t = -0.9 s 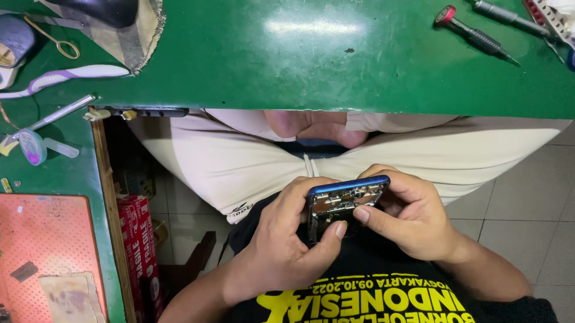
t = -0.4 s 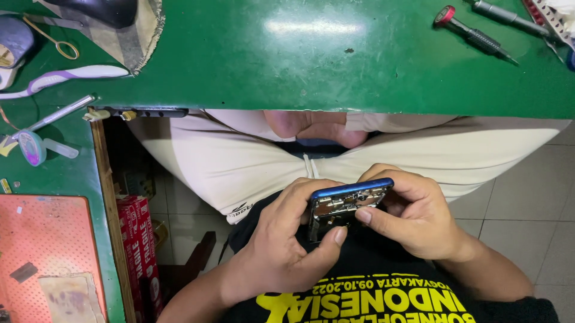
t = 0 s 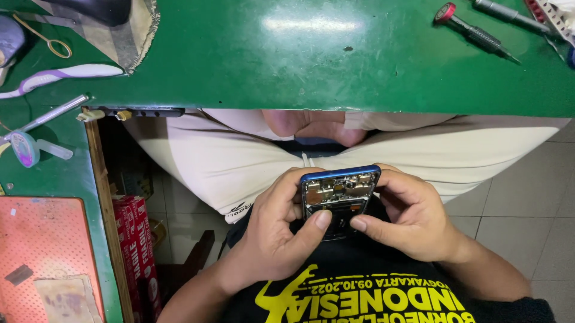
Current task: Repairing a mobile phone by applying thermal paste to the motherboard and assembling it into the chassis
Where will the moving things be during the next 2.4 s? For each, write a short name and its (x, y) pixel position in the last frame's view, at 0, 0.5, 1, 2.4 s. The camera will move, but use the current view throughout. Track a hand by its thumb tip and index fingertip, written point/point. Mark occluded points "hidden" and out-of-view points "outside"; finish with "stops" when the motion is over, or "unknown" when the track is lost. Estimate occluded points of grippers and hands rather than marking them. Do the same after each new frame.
blue phone with exposed motherboard: (338, 201) (323, 189) (325, 193) (331, 215)
left hand: (325, 214)/(324, 178) (301, 173)/(306, 167) (300, 203)/(293, 172) (306, 267)/(283, 210)
right hand: (355, 221)/(354, 192) (342, 218)/(365, 147) (321, 244)/(339, 173) (334, 261)/(338, 208)

